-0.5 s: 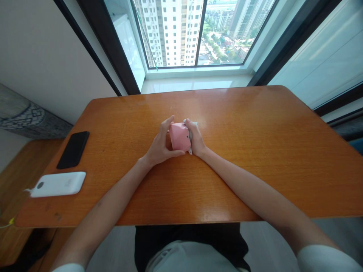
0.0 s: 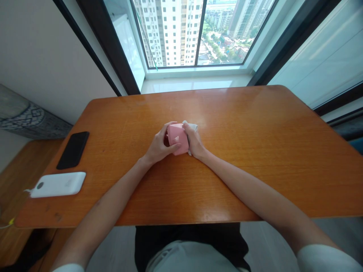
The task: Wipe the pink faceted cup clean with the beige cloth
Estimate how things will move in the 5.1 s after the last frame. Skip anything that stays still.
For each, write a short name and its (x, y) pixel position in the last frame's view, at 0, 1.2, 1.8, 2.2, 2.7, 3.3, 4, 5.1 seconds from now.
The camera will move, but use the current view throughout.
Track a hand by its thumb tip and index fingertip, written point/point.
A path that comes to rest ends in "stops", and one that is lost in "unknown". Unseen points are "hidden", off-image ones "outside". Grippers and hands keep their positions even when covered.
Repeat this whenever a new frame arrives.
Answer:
left hand: (183, 147)/(177, 123) (185, 152)/(178, 124) (185, 152)/(178, 123) (185, 160)/(179, 124) (185, 161)/(178, 123) (185, 159)/(177, 122) stops

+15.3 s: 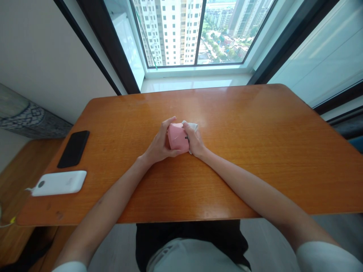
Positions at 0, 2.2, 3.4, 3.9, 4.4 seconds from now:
left hand: (183, 156)/(176, 121) (179, 165)/(177, 151) (182, 160)/(174, 120) (183, 156)/(176, 123) (187, 152)/(181, 124)
right hand: (183, 120)/(182, 134) (186, 117)/(184, 134) (189, 114)/(183, 132) (189, 116)/(182, 132) (192, 116)/(185, 132)

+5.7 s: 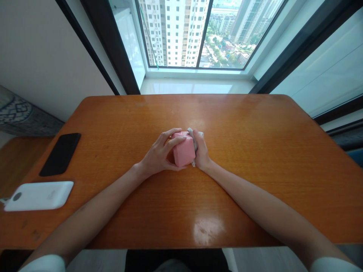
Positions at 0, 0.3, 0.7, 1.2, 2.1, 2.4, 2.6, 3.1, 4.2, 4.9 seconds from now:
left hand: (186, 168)/(185, 138) (186, 169)/(180, 130) (187, 167)/(181, 136) (187, 168)/(184, 138) (188, 167)/(179, 129) (189, 168)/(184, 134) (187, 162)/(180, 132) (188, 169)/(184, 137) (188, 171)/(184, 135) (185, 161)/(180, 133)
right hand: (195, 127)/(186, 142) (189, 129)/(184, 142) (188, 133)/(183, 144) (193, 127)/(186, 142) (190, 129)/(183, 143) (192, 129)/(184, 142) (186, 136)/(183, 146) (192, 128)/(185, 142) (191, 129)/(186, 142) (186, 136)/(184, 148)

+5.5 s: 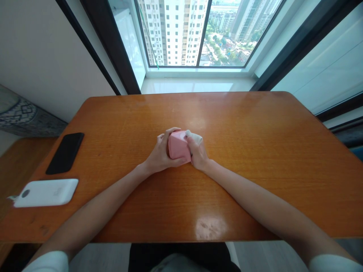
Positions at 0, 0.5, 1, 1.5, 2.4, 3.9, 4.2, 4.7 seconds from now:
pink faceted cup: (179, 147) (177, 148) (180, 146) (186, 143) (184, 144) (184, 147) stops
beige cloth: (196, 138) (195, 141) (196, 137) (193, 129) hidden (197, 133) stops
left hand: (188, 162)/(180, 132) (184, 157)/(180, 133) (185, 163)/(176, 124) (189, 164)/(179, 126) (188, 157)/(177, 128) (192, 172)/(180, 128) (192, 164)/(181, 129) (192, 170)/(179, 128)
right hand: (186, 135)/(181, 145) (183, 138)/(183, 150) (187, 131)/(186, 145) (191, 114)/(186, 129) unknown

